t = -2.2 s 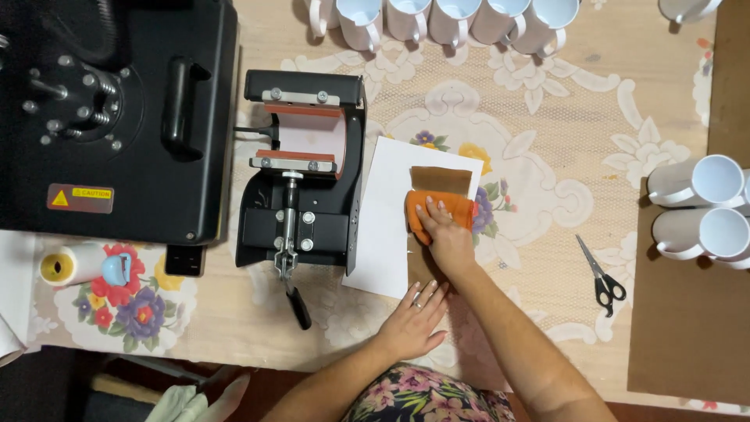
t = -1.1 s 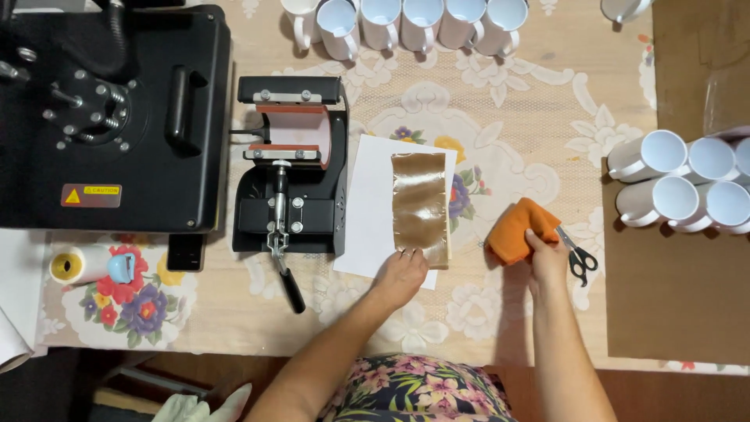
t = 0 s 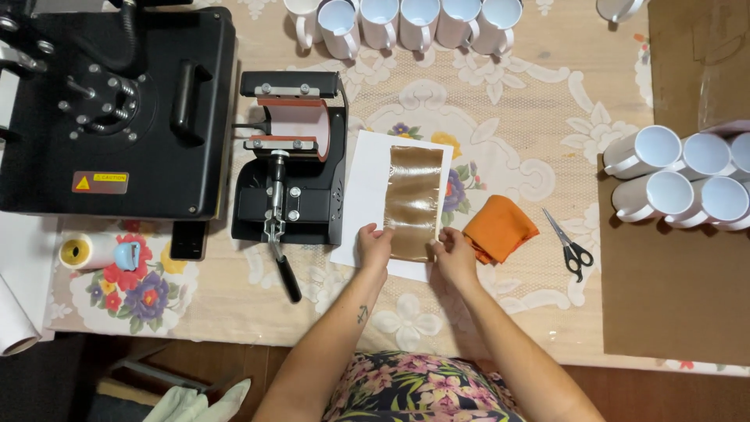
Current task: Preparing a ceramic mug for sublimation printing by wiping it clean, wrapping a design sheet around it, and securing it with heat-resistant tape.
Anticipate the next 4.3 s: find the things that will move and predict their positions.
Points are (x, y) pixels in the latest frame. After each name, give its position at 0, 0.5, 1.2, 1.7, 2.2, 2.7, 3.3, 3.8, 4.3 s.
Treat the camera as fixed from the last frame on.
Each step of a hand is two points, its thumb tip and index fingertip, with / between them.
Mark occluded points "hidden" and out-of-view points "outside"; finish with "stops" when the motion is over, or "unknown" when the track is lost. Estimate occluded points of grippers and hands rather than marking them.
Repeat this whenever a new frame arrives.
white ceramic mug: hidden hidden outside outside outside (488, 157) (451, 241) (469, 249) (431, 247)
glossy brown sheet: (414, 204) (408, 209) (411, 200) (414, 187) stops
left hand: (393, 231)/(375, 226) (397, 250)/(379, 226) (415, 266)/(418, 228) (414, 276)/(419, 234) (413, 277)/(417, 236) (467, 222)/(442, 153) (455, 255)/(444, 207) (475, 284)/(494, 297) (431, 278)/(420, 214)
right hand: (432, 243)/(444, 230) (427, 255)/(433, 240) (534, 3)/(530, 1) outside outside (525, 149)/(524, 146) (514, 218)/(548, 219) (494, 224)/(521, 230) (488, 215)/(518, 218)

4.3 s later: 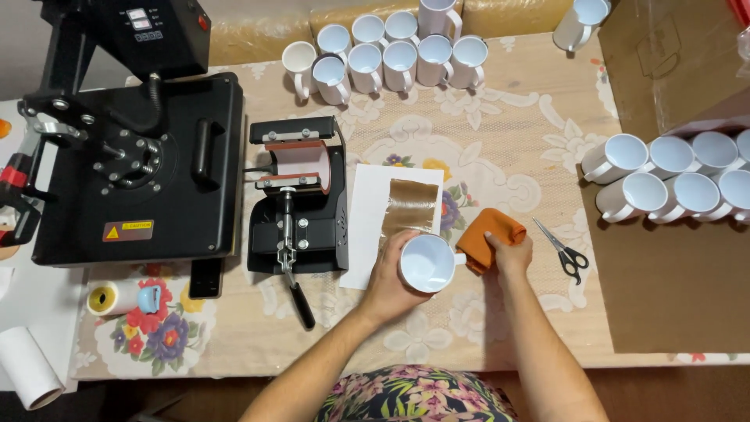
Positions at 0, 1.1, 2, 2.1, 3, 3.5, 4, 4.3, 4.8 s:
orange cloth: (489, 238) (476, 232) (461, 266) (460, 258) (456, 278) (495, 262) (477, 272) (483, 286) (481, 291)
white ceramic mug: (427, 264) (413, 252) (405, 244) (405, 244) (405, 244) (408, 246) (446, 269) (457, 276) (455, 279)
left hand: (431, 294)/(414, 235) (426, 288)/(409, 230) (429, 272)/(429, 255) (432, 274)/(424, 259) (404, 262)/(398, 211) (421, 276)/(396, 228) (455, 306)/(449, 249) (463, 311)/(458, 254) (460, 315)/(460, 255)
right hand: (481, 233)/(510, 233) (476, 229)/(486, 205) (479, 245)/(474, 199) (478, 253)/(472, 214) (469, 281)/(468, 253) (504, 264)/(502, 247) (484, 281)/(486, 261) (503, 297)/(486, 287) (508, 299)/(477, 283)

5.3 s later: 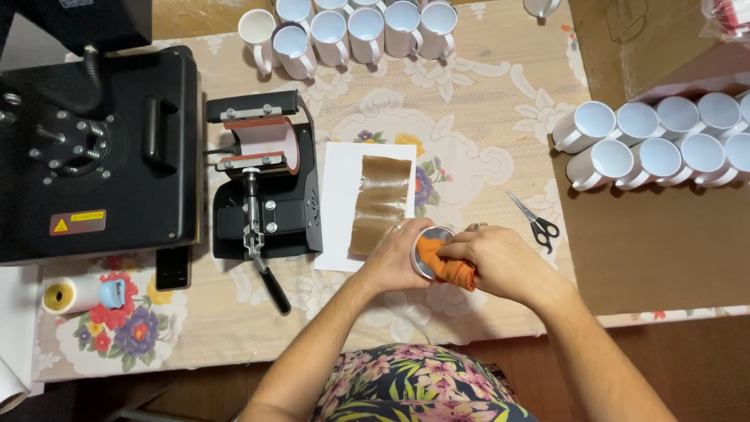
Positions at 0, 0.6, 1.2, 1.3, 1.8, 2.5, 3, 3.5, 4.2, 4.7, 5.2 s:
orange cloth: (446, 263) (439, 239) (421, 231) (422, 227) (428, 216) (447, 221) (463, 225) (631, 212) (483, 260) (485, 291) (522, 258)
white ceramic mug: (430, 252) (423, 240) (404, 236) (401, 232) (404, 204) (410, 204) (410, 215) (403, 235) (387, 219) (408, 220) (457, 225)
left hand: (432, 285)/(435, 226) (430, 275)/(432, 216) (416, 273)/(424, 208) (416, 267)/(423, 203) (419, 232)/(422, 183) (417, 232)/(432, 191) (421, 235)/(412, 195) (424, 262)/(385, 203) (359, 208)/(377, 198) (419, 233)/(393, 199) (462, 255)/(442, 209)
right hand: (462, 265)/(445, 260) (480, 241)/(450, 219) (446, 233)/(434, 240) (444, 230)/(431, 234) (425, 221)/(422, 223) (421, 228)/(423, 226) (479, 222)/(469, 218) (646, 232)/(655, 192) (477, 284)/(477, 268) (486, 296)/(487, 287) (513, 269)/(521, 262)

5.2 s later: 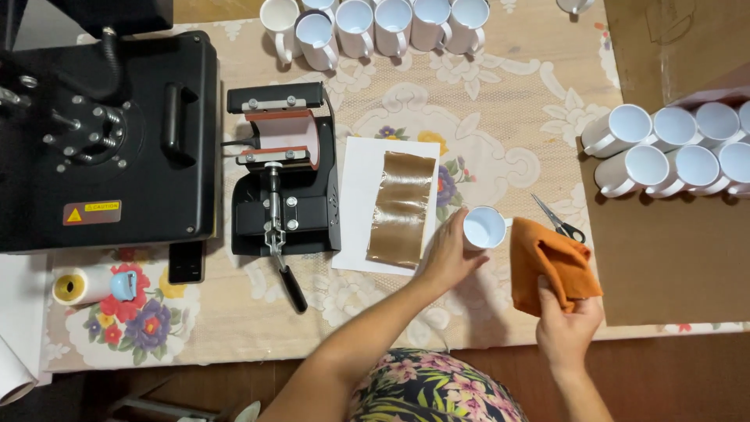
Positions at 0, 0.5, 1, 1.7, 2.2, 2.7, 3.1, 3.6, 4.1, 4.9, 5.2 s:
orange cloth: (551, 267) (456, 286) (382, 300) (499, 177) stops
white ceramic mug: (482, 230) (478, 232) (478, 232) (478, 232) (474, 233) (445, 228) (410, 218) (408, 215) (414, 218) (414, 214) (402, 218)
glossy brown sheet: (402, 209) (402, 209) (402, 209) (401, 211) (403, 241) (393, 245) (372, 226) (364, 200) (376, 192) (379, 191) (366, 192)
left hand: (485, 261)/(466, 212) (431, 162)/(423, 160) (417, 176)/(413, 174) (389, 252)/(370, 257) (379, 260)/(375, 252) (369, 234)/(366, 220) (384, 223)/(380, 235) (384, 216)/(393, 219) (392, 206)/(393, 215) (413, 229)/(397, 213) (404, 219)/(392, 200)
right hand: (542, 279)/(551, 271) (393, 205)/(387, 192) (402, 300)/(385, 288) (530, 225)/(516, 198) (503, 240)/(503, 226) (468, 215)/(472, 213) (416, 208)/(428, 205) (414, 198)/(425, 212) (417, 197)/(423, 211) (410, 213)/(422, 217) (407, 228)/(417, 225)

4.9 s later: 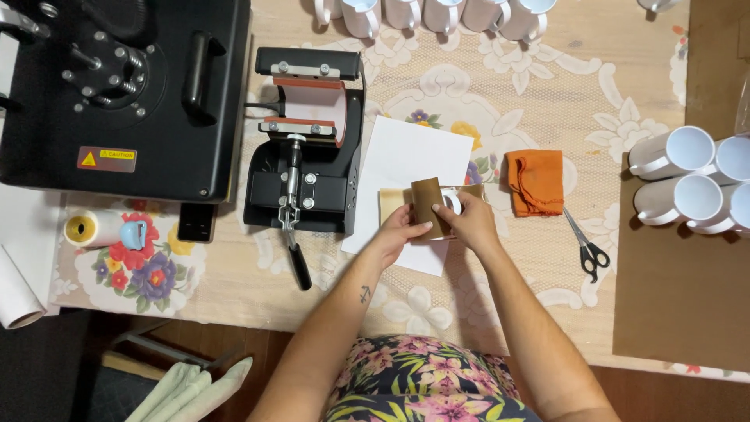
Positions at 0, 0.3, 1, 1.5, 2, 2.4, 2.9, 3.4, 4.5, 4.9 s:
white ceramic mug: (438, 210) (426, 214) (416, 216) (414, 214) (418, 213) (416, 209) (416, 209) (415, 211) (429, 212) (425, 213)
glossy brown sheet: (427, 207) (419, 219) (414, 228) (412, 226) (411, 223) (409, 217) (411, 218) (409, 220) (434, 203) (427, 203)
left hand: (433, 223)/(418, 203) (427, 213)/(416, 189) (415, 226)/(416, 189) (413, 212)/(410, 187) (411, 211)/(413, 192) (412, 216)/(415, 197) (412, 217)/(414, 195) (412, 218)/(414, 195) (400, 219)/(418, 191) (406, 210)/(421, 204)
right hand: (434, 208)/(445, 213) (428, 223)/(440, 222) (432, 230)/(445, 223) (425, 223)/(438, 208) (426, 221)/(439, 216) (420, 211)/(435, 208) (421, 208)/(430, 204) (420, 216)/(429, 208) (430, 223)/(425, 223) (433, 223)/(433, 219)

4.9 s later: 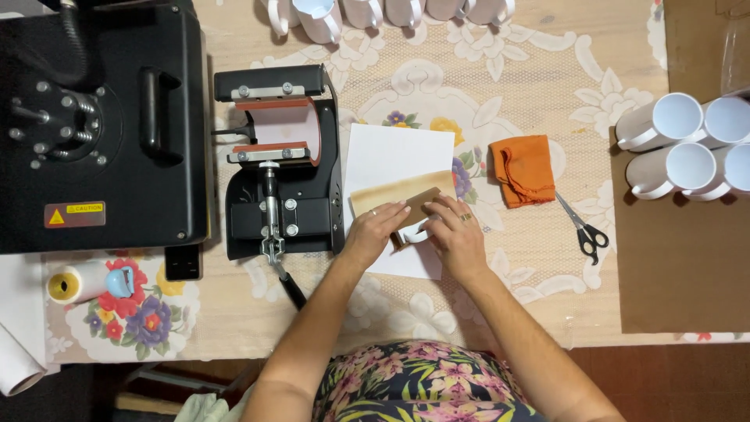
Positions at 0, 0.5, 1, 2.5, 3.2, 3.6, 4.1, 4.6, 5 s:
white ceramic mug: (415, 222) (417, 218) (419, 215) (417, 217) (412, 217) (419, 205) (418, 215) (401, 240) (397, 286)
glossy brown sheet: (417, 207) (424, 201) (422, 203) (423, 202) (408, 208) (412, 211) (418, 221) (367, 247) (444, 281)
tan paper sheet: (401, 193) (401, 193) (401, 193) (401, 193) (395, 193) (389, 214) (415, 228) (402, 208) (425, 248)
left hand: (396, 218)/(411, 210) (404, 241)/(419, 217) (415, 236)/(409, 189) (418, 241)/(403, 190) (371, 234)/(354, 235) (382, 239)/(382, 246) (402, 226)/(392, 221) (423, 287)/(394, 202) (428, 314)/(400, 231)
right hand: (425, 230)/(425, 226) (426, 234)/(421, 227) (429, 228)/(428, 215) (420, 231)/(419, 218) (421, 227)/(417, 213) (434, 215)/(444, 207) (434, 223)/(442, 218) (434, 257)/(445, 245) (445, 286)/(461, 292)

